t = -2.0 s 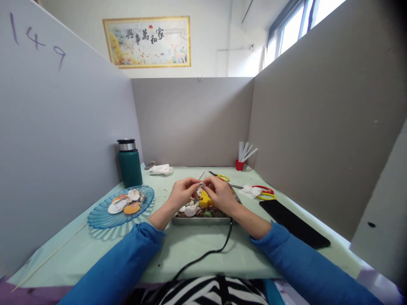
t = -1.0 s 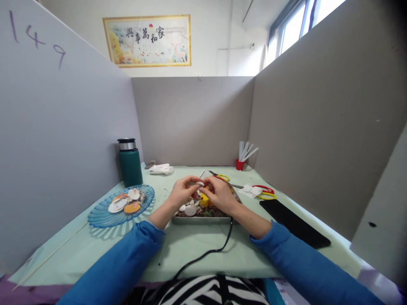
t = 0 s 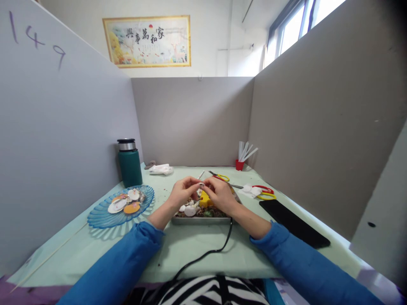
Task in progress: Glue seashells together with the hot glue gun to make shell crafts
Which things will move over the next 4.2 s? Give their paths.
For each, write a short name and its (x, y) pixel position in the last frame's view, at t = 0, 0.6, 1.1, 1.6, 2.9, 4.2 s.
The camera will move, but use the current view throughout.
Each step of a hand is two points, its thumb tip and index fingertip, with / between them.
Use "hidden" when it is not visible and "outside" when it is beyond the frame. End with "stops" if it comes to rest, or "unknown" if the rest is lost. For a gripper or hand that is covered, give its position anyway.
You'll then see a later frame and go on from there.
small round whitish seashell piece: (201, 185) (201, 186) (200, 185) (201, 186) (201, 186) (162, 177)
left hand: (202, 184)/(201, 185) (201, 183)/(199, 184) (201, 183)/(199, 185) (202, 184)/(199, 186) (203, 185)/(202, 186) (166, 178)/(163, 178)

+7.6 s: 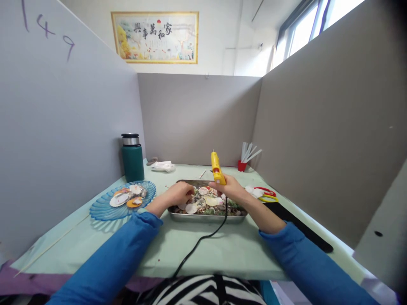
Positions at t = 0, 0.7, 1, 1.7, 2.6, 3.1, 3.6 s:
yellow hot glue gun: (217, 168) (222, 164) (219, 167) (216, 171) (217, 173) (210, 183) (207, 187)
tiny white seashell: hidden hidden hidden (205, 188) (197, 178) (193, 174) (192, 175)
left hand: (191, 196)/(193, 197) (196, 196)/(198, 198) (200, 192)/(201, 192) (206, 188)/(206, 191) (199, 179)/(197, 179) (194, 176)/(192, 175) (194, 177)/(193, 176)
right hand: (211, 184)/(215, 182) (214, 181)/(211, 174) (213, 181)/(212, 178) (209, 185)/(209, 180) (213, 183)/(212, 180) (214, 192)/(210, 188) (215, 196)/(209, 192)

